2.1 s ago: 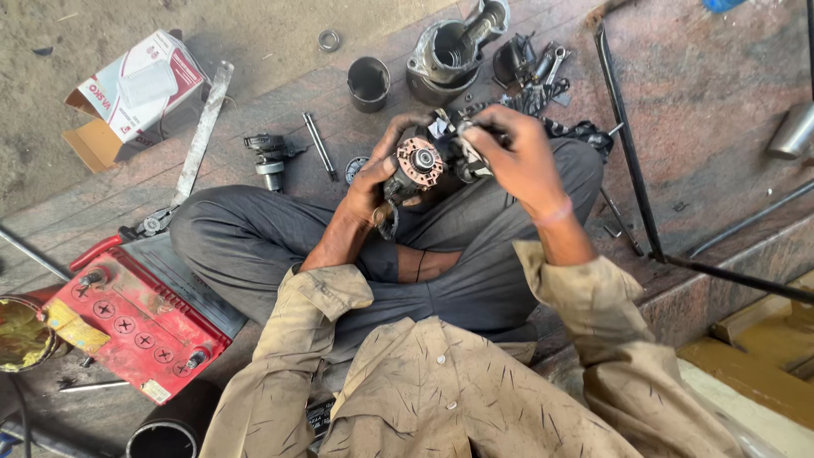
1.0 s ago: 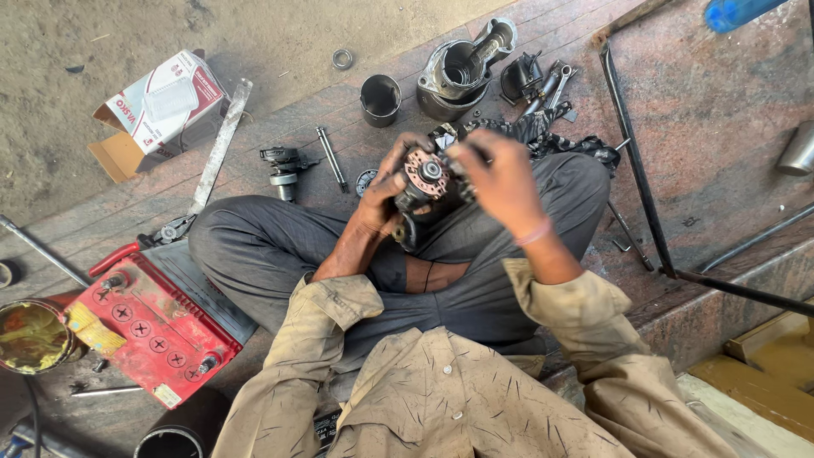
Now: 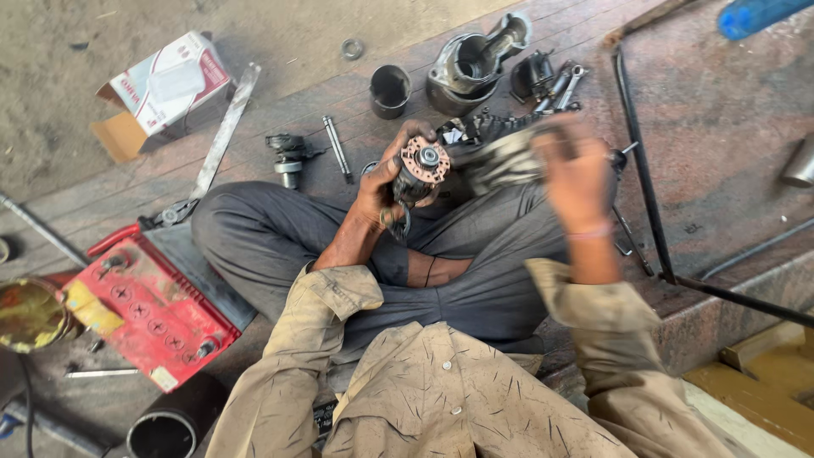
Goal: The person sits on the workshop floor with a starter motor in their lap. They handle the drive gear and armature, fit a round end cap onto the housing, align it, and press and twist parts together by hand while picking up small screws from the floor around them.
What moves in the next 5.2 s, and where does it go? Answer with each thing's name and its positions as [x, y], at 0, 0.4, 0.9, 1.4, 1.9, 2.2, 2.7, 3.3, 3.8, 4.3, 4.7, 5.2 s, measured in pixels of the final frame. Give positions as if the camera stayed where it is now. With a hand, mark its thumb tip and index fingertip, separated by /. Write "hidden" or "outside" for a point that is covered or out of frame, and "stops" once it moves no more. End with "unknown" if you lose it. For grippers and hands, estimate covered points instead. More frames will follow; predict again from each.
starter armature with copper brush plate: [420, 170] [359, 129] [392, 95] [415, 111] [416, 115] [432, 120] [426, 128] [433, 151] [402, 143] [374, 145] [341, 162] [341, 162]
black and white patterned rag: [511, 159] [548, 145] [589, 131] stops
round silver end cap: [369, 169] [369, 169] [369, 169] [420, 131] [492, 77] [496, 74] [466, 93] [491, 80] [514, 82] [520, 97] [531, 104] [504, 112]
black cylindrical motor housing: [389, 90] [389, 90] [389, 90] [389, 90] [389, 90] [389, 90] [389, 90] [389, 90] [389, 90] [389, 90] [389, 90] [402, 109]
left hand: [391, 158]/[427, 134] [319, 105]/[389, 89] [366, 72]/[397, 49] [402, 72]/[425, 64] [398, 69]/[426, 75] [423, 78]/[446, 86] [414, 80]/[441, 91] [452, 118]/[442, 129] [426, 150]/[389, 120] [387, 156]/[365, 128] [401, 132]/[381, 78] [420, 131]/[415, 75]

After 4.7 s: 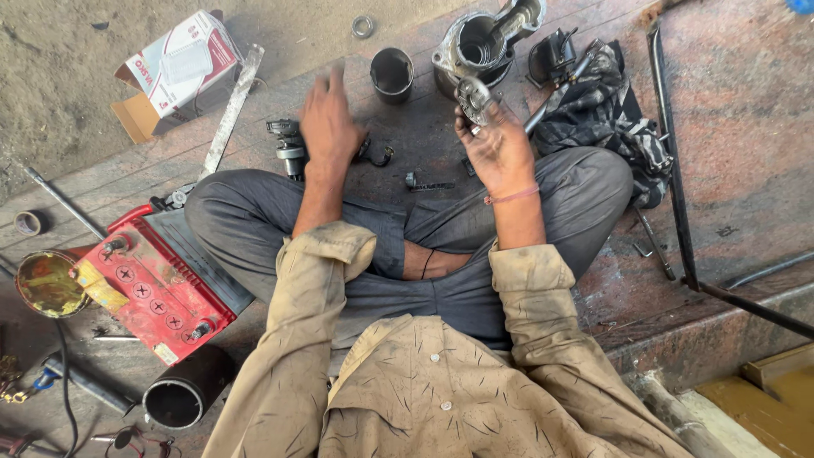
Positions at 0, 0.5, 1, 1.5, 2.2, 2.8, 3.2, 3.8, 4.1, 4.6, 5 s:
black and white patterned rag: [598, 117] [598, 117] [598, 117] [598, 117] [598, 117] [598, 117] [598, 117] [598, 117] [567, 119] [575, 120] [726, 193]
round silver end cap: [474, 102] [447, 109] [433, 116] [425, 119] [388, 130] [382, 132] [393, 145] [406, 140] [403, 141] [401, 147] [406, 155]
black cylindrical motor housing: [390, 74] [387, 93] [405, 119] [409, 122] [398, 122] [389, 130] [391, 144] [399, 142] [395, 145] [392, 150] [393, 157]
left hand: [364, 123]/[339, 70] [378, 124]/[366, 68] [391, 154]/[383, 98] [390, 153]/[384, 105] [377, 143]/[374, 105] [372, 149]/[374, 106] [387, 174]/[386, 121] [401, 162]/[404, 114] [401, 168]/[393, 115] [399, 173]/[393, 119] [402, 181]/[399, 128]
right hand: [491, 105]/[479, 95] [488, 95]/[437, 97] [471, 100]/[426, 103] [447, 116]/[433, 111] [376, 142]/[400, 118] [376, 150]/[383, 116] [440, 129]/[444, 119] [554, 149]/[576, 112] [541, 156]/[580, 94] [587, 132]/[587, 118] [801, 272]/outside

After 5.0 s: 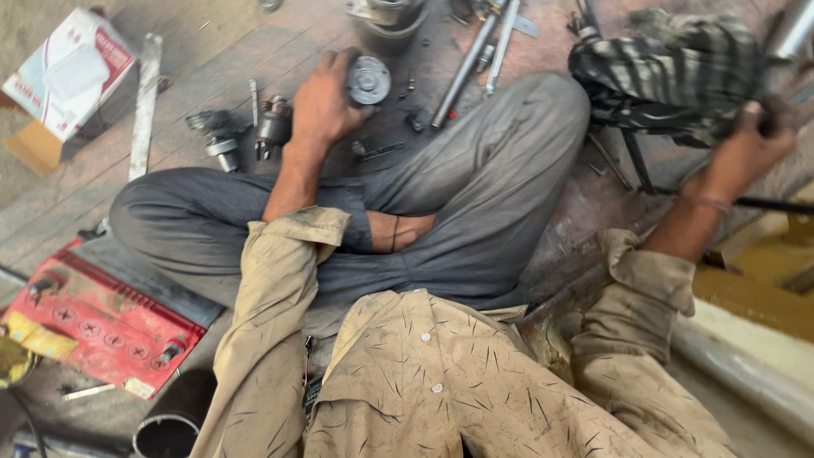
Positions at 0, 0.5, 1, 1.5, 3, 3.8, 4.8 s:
black and white patterned rag: [668, 79] [636, 161] stops
round silver end cap: [368, 81] [395, 133] [395, 133] [395, 133] [344, 65] [339, 49] [338, 47]
black cylindrical motor housing: [355, 93] [394, 152] [394, 152] [394, 152] [340, 85] [333, 62] [333, 61]
small dark piece of sandpaper: hidden hidden hidden hidden [385, 70] [370, 48] [380, 53]
left hand: [369, 112]/[354, 54] [413, 163]/[381, 100] [500, 264]/[458, 263] [501, 293]/[429, 304] [358, 95]/[321, 25] [353, 71]/[313, 19] [348, 73]/[316, 22]
right hand: [749, 103]/[767, 95] [514, 172]/[527, 159] [519, 159]/[519, 148] [557, 150]/[546, 141] [365, 65]/[373, 64] [359, 45]/[378, 55] [358, 45]/[365, 38]

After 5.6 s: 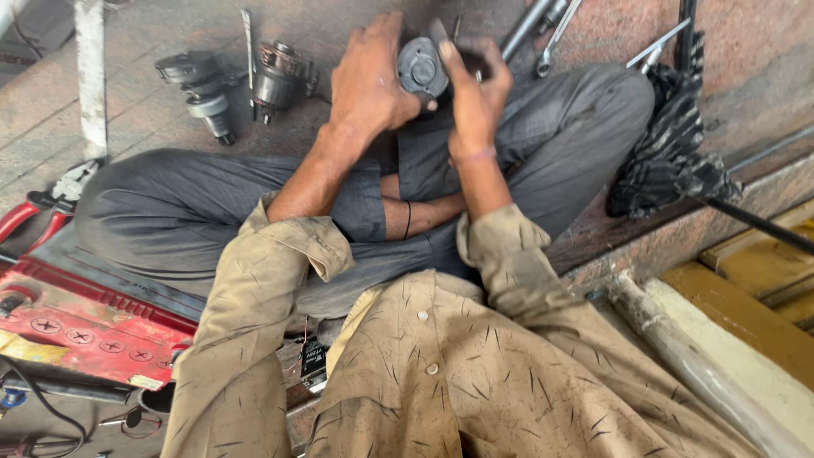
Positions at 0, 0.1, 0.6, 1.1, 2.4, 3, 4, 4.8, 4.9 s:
round silver end cap: [422, 69] [423, 70] [423, 68] [424, 67] [432, 76] [432, 77] [442, 79] stops
black cylindrical motor housing: [411, 79] [411, 80] [412, 83] [414, 81] [420, 92] [420, 92] [419, 88] stops
small dark piece of sandpaper: [455, 51] [456, 52] [466, 86] [455, 76] [460, 63] [460, 68] [466, 53] [468, 74] [471, 63]
left hand: [430, 106]/[403, 31] [431, 105]/[401, 27] [428, 101]/[401, 29] [431, 99]/[405, 31] [432, 105]/[416, 43] [433, 105]/[415, 47] [429, 106]/[422, 42] stops
right hand: [446, 58]/[454, 59] [446, 58]/[454, 60] [443, 68]/[452, 76] [444, 63]/[455, 71] [452, 68]/[454, 55] [459, 68]/[460, 60] [456, 52]/[457, 38] [459, 75]/[464, 46] [458, 66]/[463, 48]

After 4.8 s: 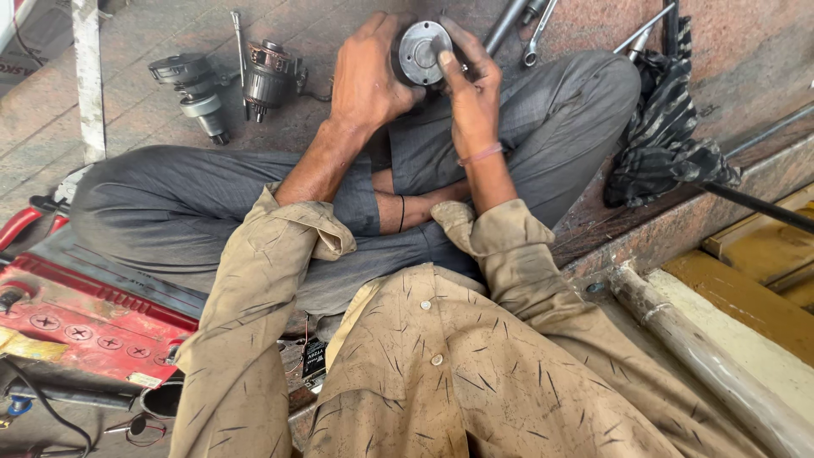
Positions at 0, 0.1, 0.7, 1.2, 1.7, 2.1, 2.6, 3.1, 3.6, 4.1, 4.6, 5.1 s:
small dark piece of sandpaper: [450, 53] [453, 42] [452, 46] [454, 60] [457, 52] [445, 21] [444, 29] [454, 33] [454, 43] [447, 41] stops
left hand: [418, 86]/[409, 21] [417, 86]/[408, 23] [415, 90]/[398, 37] [416, 95]/[397, 40] [417, 94]/[396, 37] [416, 93]/[401, 32] [417, 92]/[401, 33] [416, 91]/[397, 23] [417, 94]/[395, 21] [420, 87]/[391, 25] [421, 87]/[402, 18] [415, 83]/[404, 23]
right hand: [441, 54]/[445, 26] [440, 45]/[444, 28] [440, 41]/[438, 34] [439, 60]/[439, 39] [436, 51]/[436, 37] [426, 21]/[435, 26] [427, 28]/[436, 31] [436, 29]/[439, 27] [436, 37]/[437, 26] [430, 36]/[433, 28] [433, 31]/[434, 22] [435, 42]/[431, 30]

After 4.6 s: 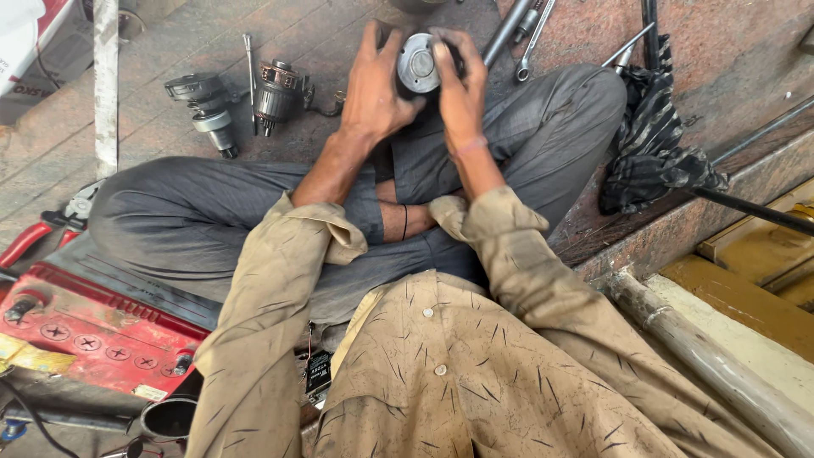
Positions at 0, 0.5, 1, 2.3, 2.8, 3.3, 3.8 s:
small dark piece of sandpaper: [450, 53] [449, 57] [447, 61] [450, 46] [451, 47] [458, 55] [454, 81]
left hand: [423, 94]/[405, 30] [418, 90]/[407, 34] [418, 91]/[406, 36] [424, 101]/[411, 43] [424, 102]/[410, 42] [424, 106]/[408, 49] [426, 106]/[412, 52]
right hand: [433, 42]/[434, 34] [436, 52]/[432, 41] [439, 60]/[430, 41] [436, 37]/[434, 45] [434, 44]/[437, 45] [438, 53]/[440, 50] [444, 78]/[442, 57]

